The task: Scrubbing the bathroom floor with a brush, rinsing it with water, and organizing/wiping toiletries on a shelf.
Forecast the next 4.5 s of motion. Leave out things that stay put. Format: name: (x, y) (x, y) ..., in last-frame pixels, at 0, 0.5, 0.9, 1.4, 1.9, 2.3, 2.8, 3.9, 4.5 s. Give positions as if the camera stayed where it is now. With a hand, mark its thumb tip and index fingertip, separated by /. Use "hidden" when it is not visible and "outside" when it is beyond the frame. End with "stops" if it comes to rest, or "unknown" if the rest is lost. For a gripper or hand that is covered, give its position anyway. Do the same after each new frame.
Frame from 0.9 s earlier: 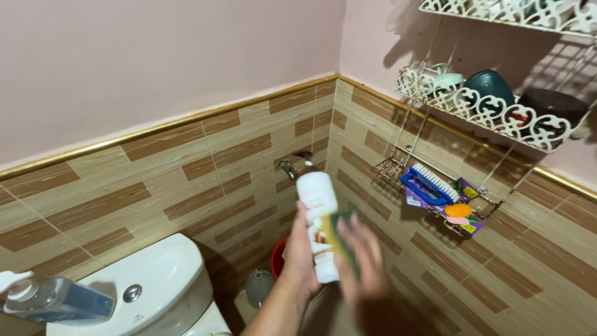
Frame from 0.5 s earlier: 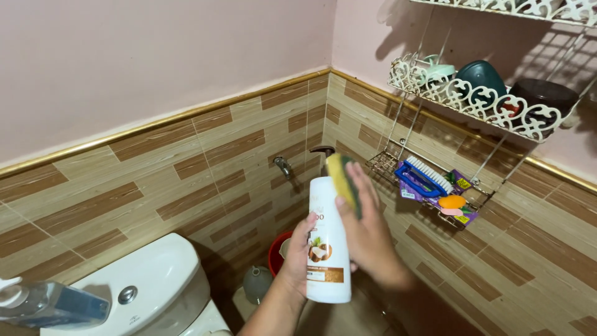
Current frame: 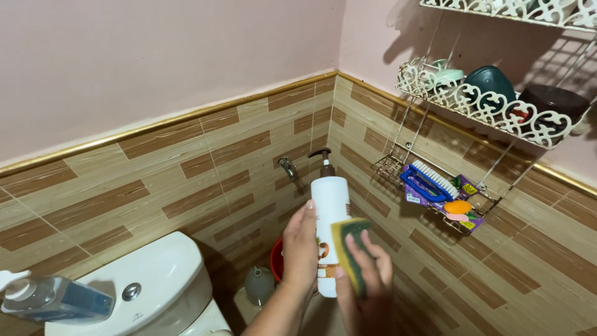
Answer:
white pump shampoo bottle: (331, 230) (324, 240) (309, 227) (301, 220) (289, 219) (289, 216) (288, 224) (312, 244) (293, 254)
yellow and green sponge: (352, 250) (334, 201) (359, 253) (352, 236) (344, 226) (367, 239) (356, 250) (336, 209) (324, 217)
left hand: (307, 205)/(321, 200) (305, 209)/(332, 208) (286, 200)/(306, 200) (277, 199)/(293, 197) (267, 201)/(280, 200) (260, 197)/(276, 196) (273, 199)/(275, 199) (331, 251)/(309, 213) (320, 239)/(298, 219)
right hand: (342, 270)/(354, 239) (332, 214)/(336, 185) (350, 275)/(366, 248) (340, 259)/(344, 238) (344, 257)/(337, 231) (366, 262)/(361, 237) (362, 268)/(361, 240) (346, 218)/(339, 199) (327, 233)/(321, 211)

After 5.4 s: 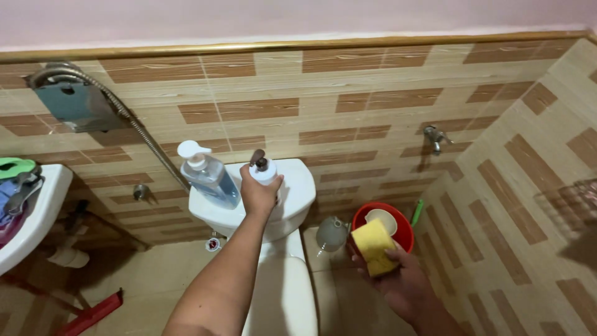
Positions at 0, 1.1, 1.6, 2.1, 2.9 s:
white pump shampoo bottle: (265, 181) (266, 166) (266, 166) hidden hidden
yellow and green sponge: (375, 246) (387, 230) outside outside outside
left hand: (281, 177)/(252, 165) (272, 197)/(269, 201) (436, 179)/(434, 182) outside outside
right hand: (387, 252)/(374, 235) (412, 231)/(388, 216) outside outside outside

